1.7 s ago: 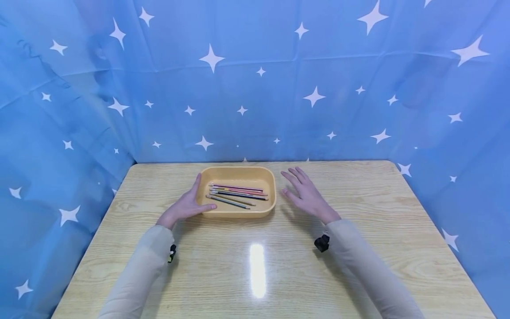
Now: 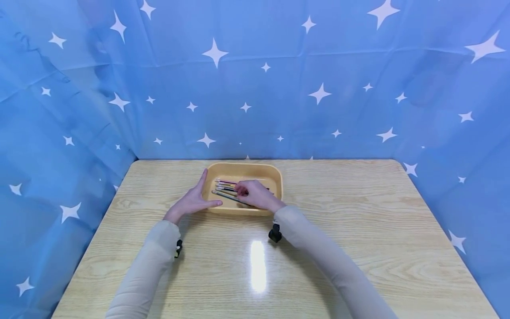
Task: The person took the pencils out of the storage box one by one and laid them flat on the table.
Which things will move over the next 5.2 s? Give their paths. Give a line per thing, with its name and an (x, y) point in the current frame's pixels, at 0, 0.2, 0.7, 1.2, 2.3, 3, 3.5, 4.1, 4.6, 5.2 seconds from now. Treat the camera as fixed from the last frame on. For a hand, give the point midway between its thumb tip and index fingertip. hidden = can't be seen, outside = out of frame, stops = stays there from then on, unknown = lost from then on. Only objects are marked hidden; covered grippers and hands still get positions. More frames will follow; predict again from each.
tan wooden pencil: hidden hidden hidden (238, 191) (241, 186) (264, 180) (284, 181) (308, 192) (320, 199) (320, 199)
right hand: (241, 195) (242, 195) (245, 197) (243, 192) (245, 185) (270, 178) (290, 180) (314, 189) (326, 195) (327, 197)

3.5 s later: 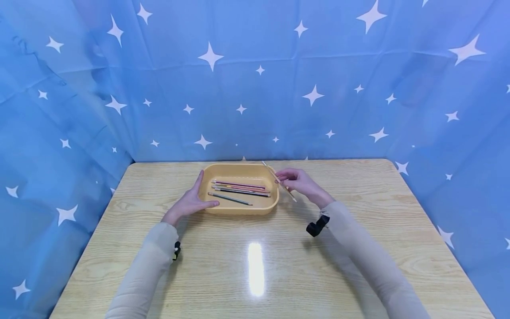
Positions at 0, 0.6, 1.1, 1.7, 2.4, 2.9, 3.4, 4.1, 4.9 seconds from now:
tan wooden pencil: (279, 181) (303, 191) (315, 197) stops
right hand: (285, 180) (309, 188) (321, 194) (322, 196) (321, 195) (322, 191) (302, 185) (257, 191) (232, 196)

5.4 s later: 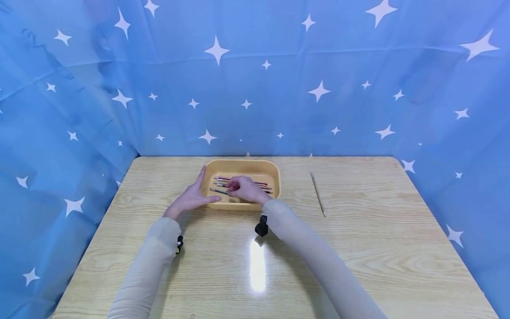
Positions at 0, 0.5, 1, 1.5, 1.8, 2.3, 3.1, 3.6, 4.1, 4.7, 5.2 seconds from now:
teal pencil: (231, 195) (230, 198) (231, 197) (231, 193) (229, 190) (231, 181) (257, 175) (274, 176) (293, 178) (313, 185) (320, 188)
right hand: (233, 192) (233, 196) (233, 194) (232, 192) (231, 189) (234, 181) (260, 172) (277, 172) (297, 175) (316, 180) (324, 184)

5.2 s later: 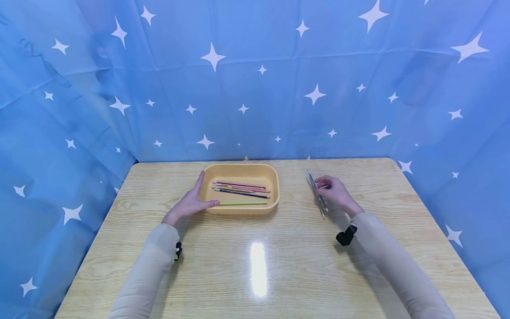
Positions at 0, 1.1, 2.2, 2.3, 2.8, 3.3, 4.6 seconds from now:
right hand: (322, 186) (327, 190) (329, 192) (328, 192) (328, 189) (307, 184) (254, 191)

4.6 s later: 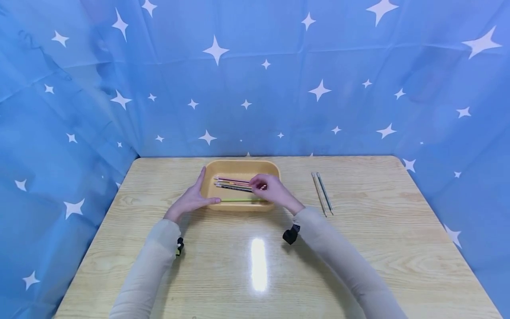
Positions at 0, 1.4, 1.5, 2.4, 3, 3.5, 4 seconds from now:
lime green pencil: (243, 200) (241, 201) (241, 202) (235, 189) (236, 183) (245, 176) (259, 172)
right hand: (256, 188) (242, 200) (242, 200) (241, 190) (242, 183) (248, 172) (261, 166)

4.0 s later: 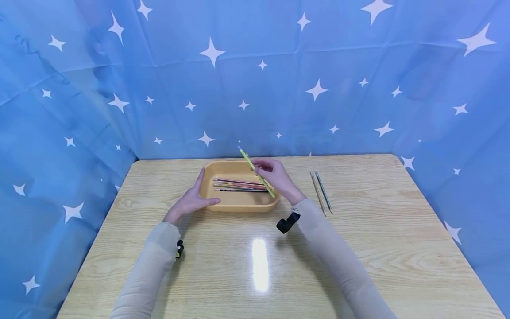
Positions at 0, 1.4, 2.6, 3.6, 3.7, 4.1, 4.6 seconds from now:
lime green pencil: (257, 173) (312, 192) (333, 194) stops
right hand: (259, 166) (314, 184) (337, 186) (335, 186) (335, 186) (336, 185) (334, 182)

